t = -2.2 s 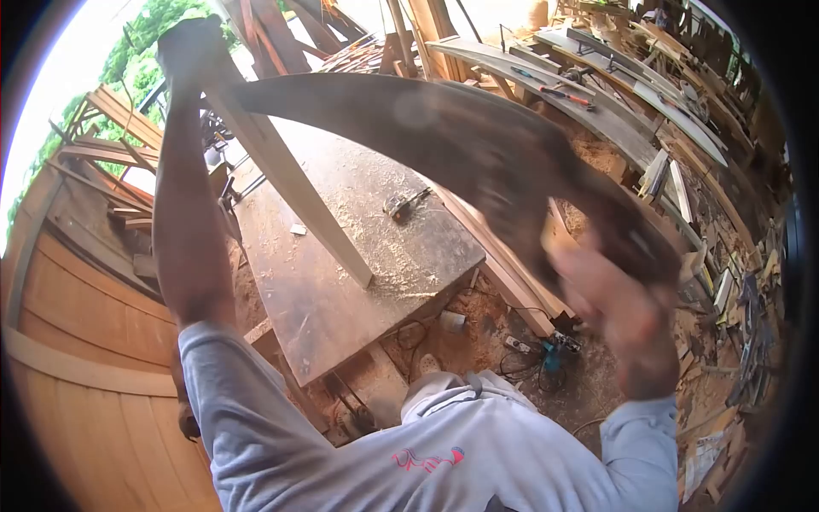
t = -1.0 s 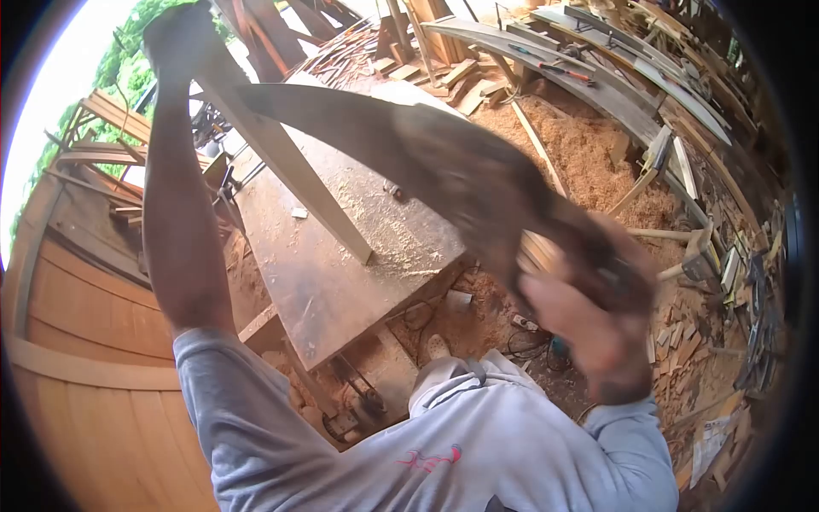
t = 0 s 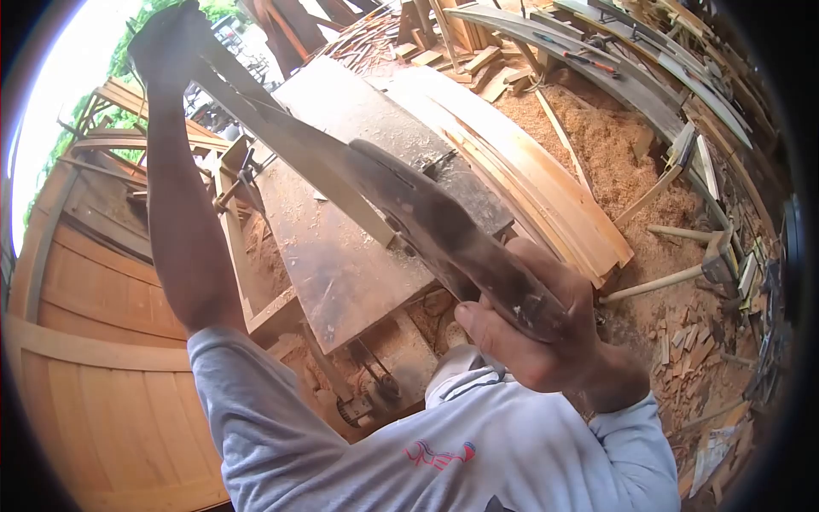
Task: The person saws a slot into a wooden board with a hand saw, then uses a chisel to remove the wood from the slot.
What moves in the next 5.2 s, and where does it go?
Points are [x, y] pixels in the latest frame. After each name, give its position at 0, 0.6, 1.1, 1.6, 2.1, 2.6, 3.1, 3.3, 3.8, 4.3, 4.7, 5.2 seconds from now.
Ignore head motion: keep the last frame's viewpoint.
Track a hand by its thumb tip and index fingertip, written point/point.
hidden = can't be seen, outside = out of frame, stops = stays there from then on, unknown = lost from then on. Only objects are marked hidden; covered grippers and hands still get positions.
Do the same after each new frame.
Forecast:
hand saw with wooden handle: [352, 173] [376, 167] [526, 161] [436, 147] [481, 165] [355, 126] [519, 173] [578, 105] [505, 179] [510, 181] [561, 89] [468, 56]
pale slotted wooden board: [297, 154] [306, 140] [305, 138] [312, 132] [301, 139] [309, 139] [279, 156] [287, 150] [279, 150] [285, 136] [298, 127] [293, 127]
left hand: [187, 6]/outside outside outside outside outside outside [165, 36]/[165, 35] [176, 19]/[183, 22] [148, 33]/[172, 36] outside/[207, 7] outside outside/[222, 4]
right hand: [473, 320]/[481, 307] [465, 293]/[448, 235] [694, 396]/[698, 368] [564, 294]/[572, 270] [641, 359]/[647, 336] [412, 219]/[397, 185] [661, 394]/[675, 354] [647, 385]/[658, 348] [648, 384]/[656, 356] [687, 400]/[694, 378] [740, 376]/[741, 354] [650, 231]/[653, 196]

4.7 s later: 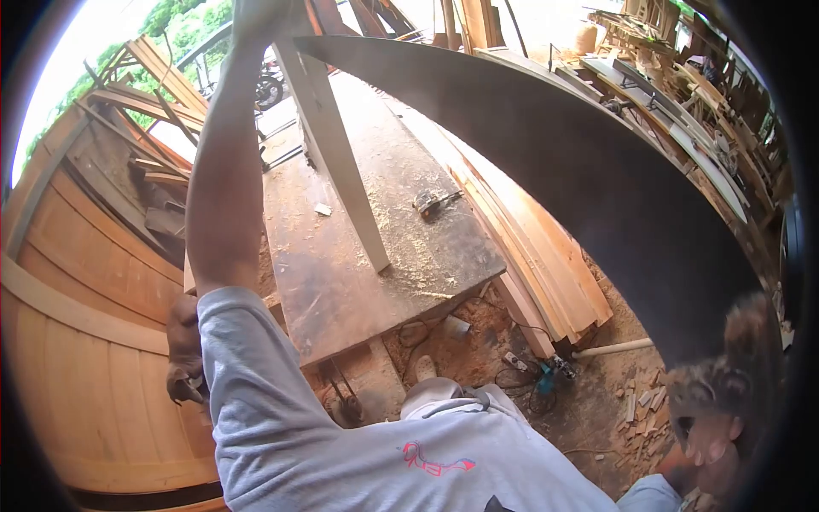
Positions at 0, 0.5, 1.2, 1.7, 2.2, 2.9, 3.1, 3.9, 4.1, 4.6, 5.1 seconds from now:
hand saw with wooden handle: [582, 160] [526, 127] [542, 136] [529, 125] [499, 111] [538, 175] [523, 206] [441, 134] [445, 132] [380, 185] [631, 279]
pale slotted wooden board: [328, 141] [321, 140] [339, 141] [370, 139] [386, 137] [352, 146] [354, 148] [379, 150] [384, 156] [387, 136] [457, 149]
right hand: [705, 430]/[707, 412] [643, 305]/[651, 277] [645, 294]/[658, 290] [582, 234]/[578, 215] [527, 224]/[528, 182] [612, 313]/[614, 278] [617, 375]/[639, 347] [491, 239]/[492, 227] [503, 260]/[503, 213] [382, 364]/[403, 322] [664, 481]/[679, 435]

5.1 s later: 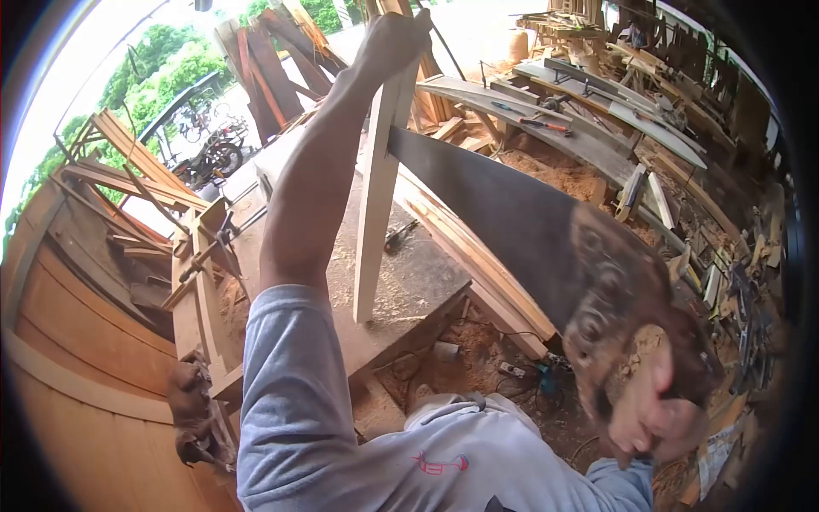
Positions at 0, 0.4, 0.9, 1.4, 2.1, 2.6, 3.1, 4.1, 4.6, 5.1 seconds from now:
hand saw with wooden handle: [531, 237] [674, 312] [642, 440] [652, 396] [631, 367] [597, 331] [635, 353] [615, 350] [612, 333] [618, 334]
pale slotted wooden board: [380, 179] [484, 173] [412, 316] [397, 321] stops
left hand: [424, 27]/[420, 26] [571, 113]/[553, 115] [526, 336]/[521, 326] [409, 282]/[405, 281] [455, 330]/[450, 327] [581, 325]/[584, 346] [629, 353]/[632, 367] [650, 345]/[658, 389] [644, 311]/[655, 353] [647, 317]/[656, 349]
right hand: [646, 414]/[644, 364] [682, 496]/[696, 471] [646, 494]/[652, 486] unknown

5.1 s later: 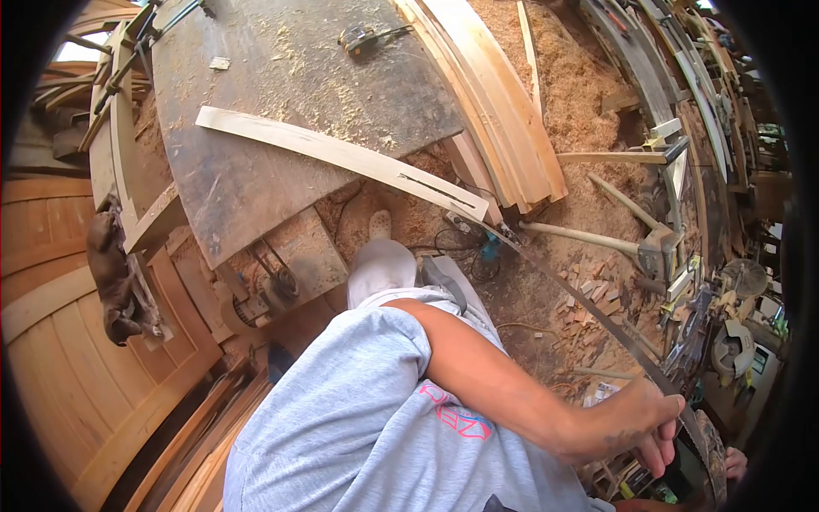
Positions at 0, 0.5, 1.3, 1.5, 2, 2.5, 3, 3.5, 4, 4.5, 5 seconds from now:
hand saw with wooden handle: [633, 348] [643, 356] [487, 208] [442, 200] [437, 198] [425, 193] [433, 200] [434, 197] [448, 202] stops
left hand: [678, 392]/[662, 432] [677, 376]/[661, 420] [304, 110]/[280, 112] [295, 118]/[276, 105] [294, 116]/[256, 120] [293, 115]/[257, 115] [293, 114]/[258, 113] [293, 114]/[261, 111] [294, 113]/[262, 109] [296, 112]/[264, 107] [298, 108]/[267, 104]

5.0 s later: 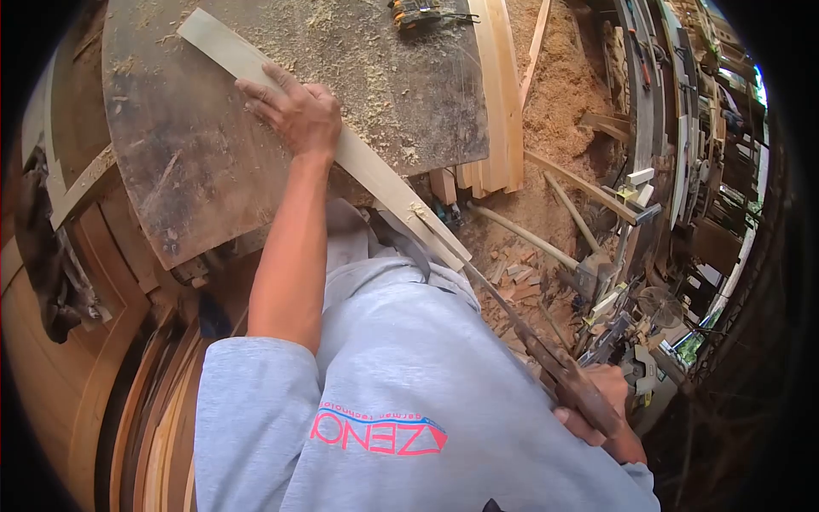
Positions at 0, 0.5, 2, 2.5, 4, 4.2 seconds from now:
hand saw with wooden handle: [514, 320] [504, 310] [447, 261] [483, 297] [448, 249] [442, 277]
pale slotted wooden board: [343, 143] [342, 141] [347, 139] [347, 138] [336, 81] [325, 93]
left hand: [309, 79]/[265, 63] [312, 80]/[269, 58] [323, 77]/[293, 47] [323, 75]/[292, 42] [379, 84]/[330, 52] [385, 110]/[339, 83]
right hand: [546, 407]/[557, 391] [527, 386]/[534, 370] [458, 317]/[471, 311] [495, 376]/[517, 367] [456, 224]/[461, 224] [446, 255]/[458, 261]

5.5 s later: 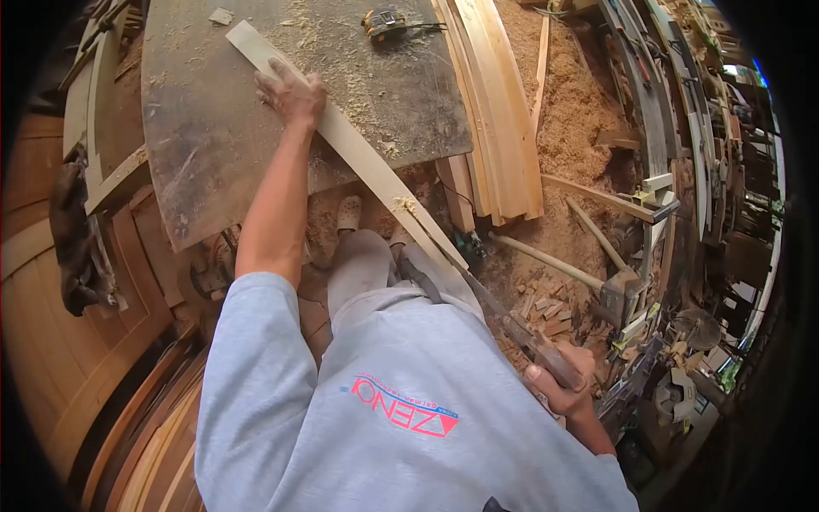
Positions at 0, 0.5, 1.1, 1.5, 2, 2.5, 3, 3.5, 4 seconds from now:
hand saw with wooden handle: [505, 320] [434, 266] [428, 235] [434, 250] [438, 247] [435, 241] [448, 253] [457, 248] [468, 261]
pale slotted wooden board: [348, 143] [352, 144] [355, 134] [358, 137] [357, 137] [357, 134] [364, 141] [362, 135] [361, 130]
left hand: [316, 68]/[270, 55] [337, 79]/[301, 56] [342, 75]/[302, 52] [342, 74]/[304, 53] [344, 78]/[306, 55] [343, 75]/[306, 54] [347, 74]/[309, 52] [348, 74]/[314, 49] [350, 67]/[313, 44]
right hand: [528, 367]/[538, 365] [450, 297]/[466, 304] [422, 261]/[443, 266] [431, 299]/[454, 299] [442, 292]/[463, 294] [441, 293]/[463, 291] [442, 307]/[469, 308] [459, 292]/[480, 300] [469, 321]/[492, 320]

